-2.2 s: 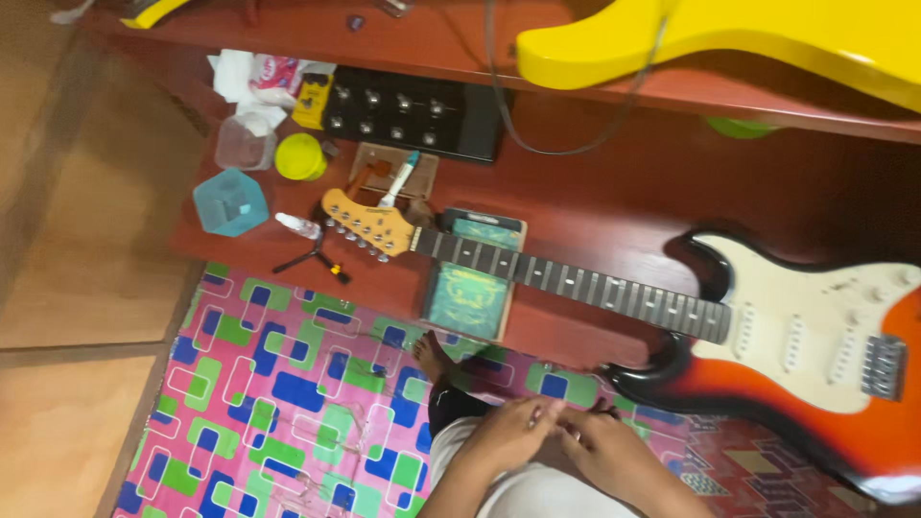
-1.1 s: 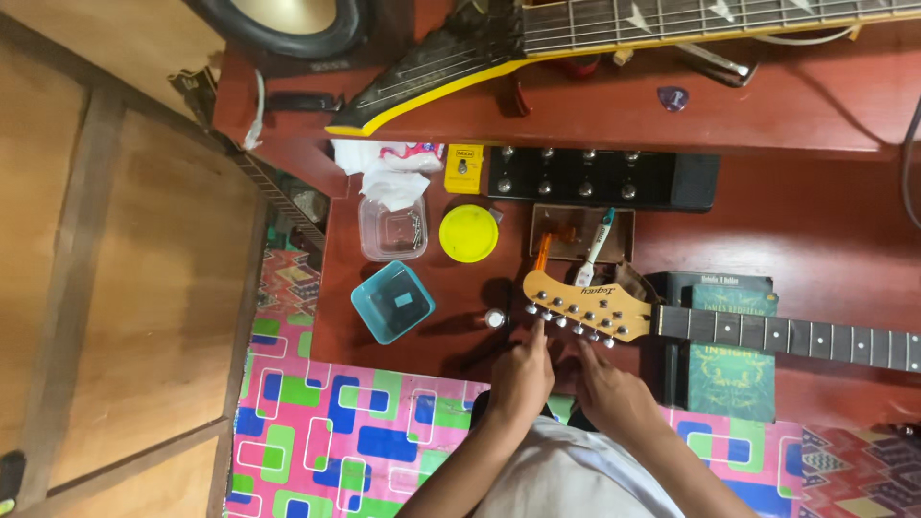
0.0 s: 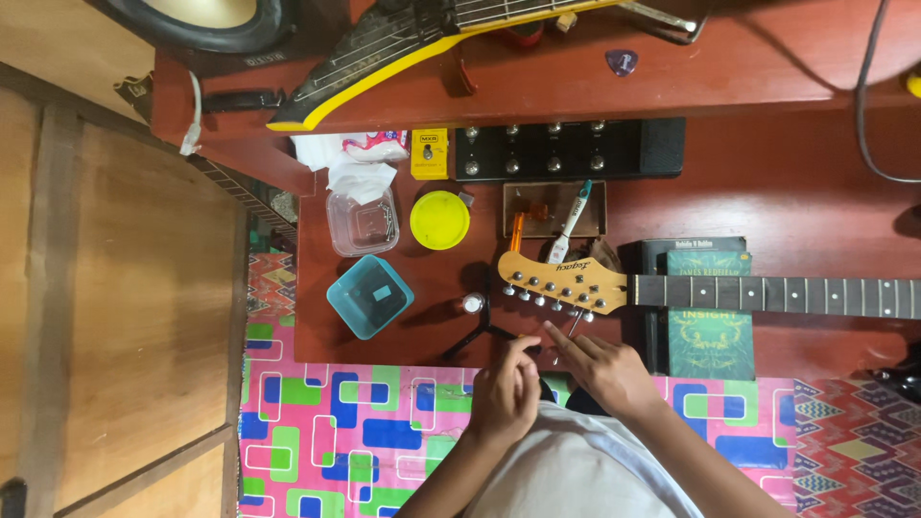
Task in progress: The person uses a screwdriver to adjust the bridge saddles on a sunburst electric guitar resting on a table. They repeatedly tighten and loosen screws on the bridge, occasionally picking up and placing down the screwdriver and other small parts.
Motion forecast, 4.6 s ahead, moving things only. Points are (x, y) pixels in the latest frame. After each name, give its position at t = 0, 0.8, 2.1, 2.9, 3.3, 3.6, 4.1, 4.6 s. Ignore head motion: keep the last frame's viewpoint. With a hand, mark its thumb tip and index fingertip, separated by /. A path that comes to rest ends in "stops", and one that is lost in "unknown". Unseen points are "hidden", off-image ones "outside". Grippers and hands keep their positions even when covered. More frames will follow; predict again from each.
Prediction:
red-handled screwdriver: (570, 334) (641, 377) (913, 302) (881, 308) (810, 320) (763, 320) (756, 306) (748, 303)
crumpled brown cloth: (606, 255) (606, 255) (606, 255) (581, 253) (581, 243) stops
left hand: (536, 364)/(539, 340) (592, 366)/(608, 353) (832, 324)/(834, 277) (568, 258)/(574, 263) (580, 347)/(581, 337) (582, 354)/(578, 350) (561, 354)/(561, 350) (535, 346)/(543, 345)
right hand: (560, 363)/(550, 322) (690, 391)/(654, 375) outside/(915, 279) (889, 362)/(873, 288) (797, 356)/(802, 304) (756, 351)/(757, 314) (747, 339)/(757, 310) (751, 340)/(755, 305)

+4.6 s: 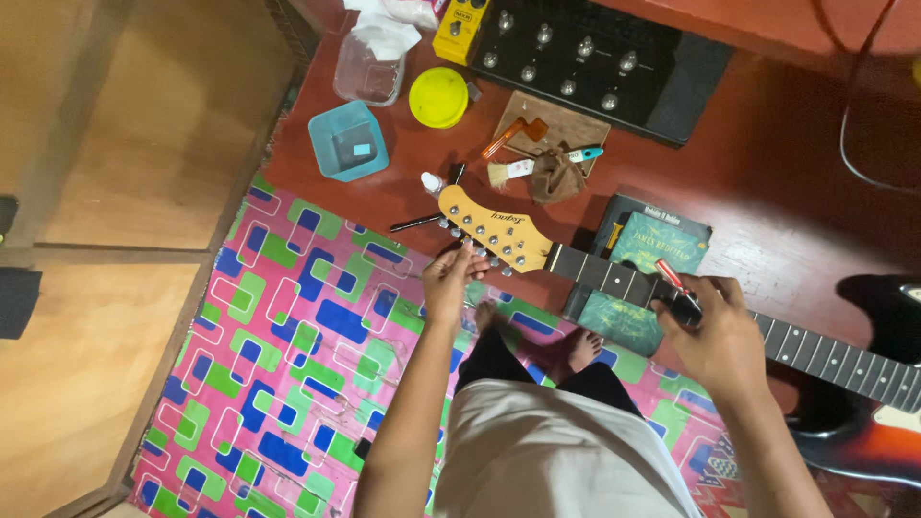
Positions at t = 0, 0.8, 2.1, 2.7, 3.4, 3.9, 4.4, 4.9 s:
red-handled screwdriver: (675, 281) (617, 330) outside outside outside outside outside outside
left hand: (471, 250)/(480, 256) (430, 232)/(459, 239) outside outside outside outside outside outside
right hand: (659, 312)/(682, 288) (619, 343)/(608, 331) outside outside outside outside outside outside

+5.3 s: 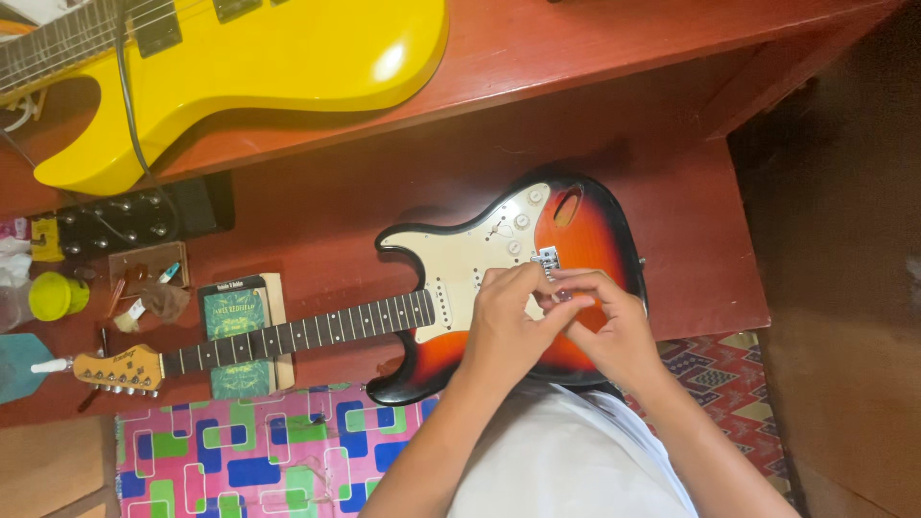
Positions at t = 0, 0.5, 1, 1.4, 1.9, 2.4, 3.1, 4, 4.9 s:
left hand: (580, 304)/(562, 295) (589, 300)/(570, 288) (593, 301)/(562, 293) (584, 297)/(565, 283) (587, 293)/(559, 278) (583, 300)/(585, 276) (587, 299)/(579, 267) (577, 299)/(584, 275) (578, 297)/(562, 282)
right hand: (556, 313)/(552, 285) (555, 308)/(555, 285) (546, 310)/(550, 292) (555, 307)/(555, 281) (559, 305)/(560, 285) (567, 300)/(561, 278) (556, 304)/(557, 286) (568, 301)/(562, 258) (547, 310)/(553, 285)

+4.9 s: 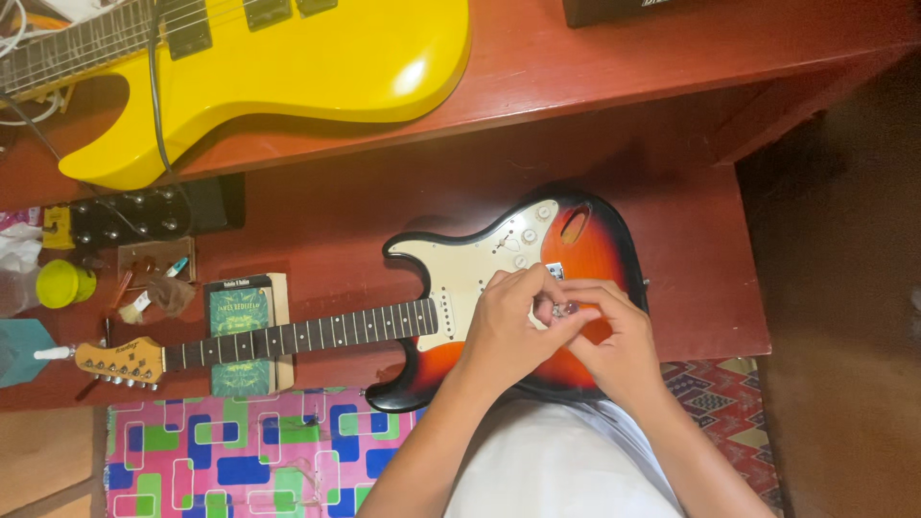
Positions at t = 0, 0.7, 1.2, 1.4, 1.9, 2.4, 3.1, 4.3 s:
red-handled screwdriver: (563, 309) (572, 302) (568, 305) (573, 295) (578, 298) (586, 298) (504, 316) (419, 321)
left hand: (584, 316)/(569, 300) (590, 311)/(580, 292) (583, 308)/(565, 292) (582, 305)/(581, 288) (587, 306)/(577, 300) (540, 328)/(549, 310) (391, 305)/(391, 295) (253, 319)/(239, 312)
right hand: (552, 327)/(559, 302) (572, 321)/(568, 283) (562, 325)/(563, 290) (576, 311)/(572, 279) (572, 322)/(564, 282) (581, 311)/(572, 276) (507, 306)/(496, 298) (358, 352)/(370, 315)

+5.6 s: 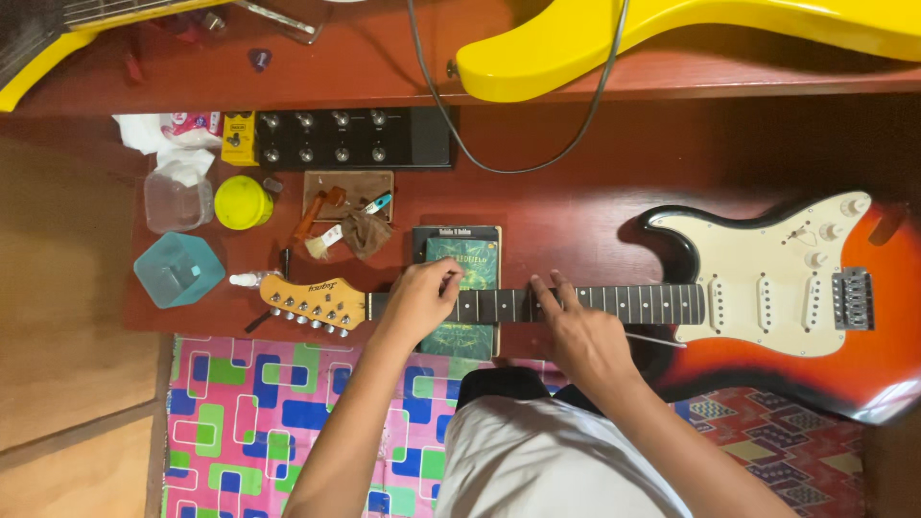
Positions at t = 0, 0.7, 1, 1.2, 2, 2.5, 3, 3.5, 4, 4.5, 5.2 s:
red-handled screwdriver: (633, 335) (630, 328) (631, 327) (634, 326) (638, 327) (662, 340) (872, 332) outside outside outside outside
small metal screw: (448, 279) (465, 283) (463, 283) (467, 267) (453, 230) hidden hidden hidden hidden hidden hidden
left hand: (460, 278)/(464, 278) (471, 297)/(475, 291) (473, 292)/(474, 290) (477, 273)/(478, 272) (463, 233)/(463, 229) (457, 218)/(464, 228) (755, 323)/(762, 301) (861, 291)/(856, 292) (857, 286)/(863, 284) (857, 287)/(864, 286) outside
right hand: (546, 343)/(534, 284) (554, 331)/(546, 310) (555, 332)/(547, 310) (548, 333)/(546, 305) (551, 339)/(548, 298) (562, 353)/(560, 295) (917, 325)/(865, 331) outside outside outside outside

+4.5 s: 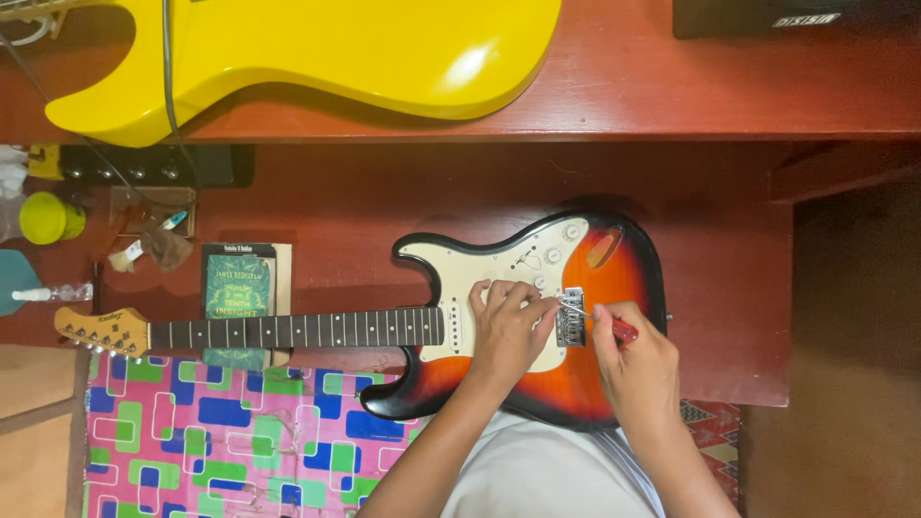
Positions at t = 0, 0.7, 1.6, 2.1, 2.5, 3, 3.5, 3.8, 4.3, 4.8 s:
red-handled screwdriver: (607, 322) (596, 302) (591, 300) (582, 303) (592, 301) (610, 292) (600, 301) (591, 302) (604, 304) (585, 313)
left hand: (554, 307)/(557, 306) (622, 307)/(618, 297) (603, 312)/(611, 294) (593, 317)/(601, 296) (594, 315)/(613, 298) (615, 311)/(625, 297) (631, 313)/(628, 284) (614, 308)/(600, 294) (619, 320)/(620, 304) (615, 326)/(585, 313)
right hand: (602, 312)/(605, 323) (597, 312)/(609, 285) (579, 314)/(580, 293) (580, 312)/(585, 292) (581, 313)/(588, 294) (601, 305)/(608, 271) (599, 307)/(599, 276) (582, 313)/(585, 283) (599, 316)/(600, 288) (575, 327)/(573, 296)

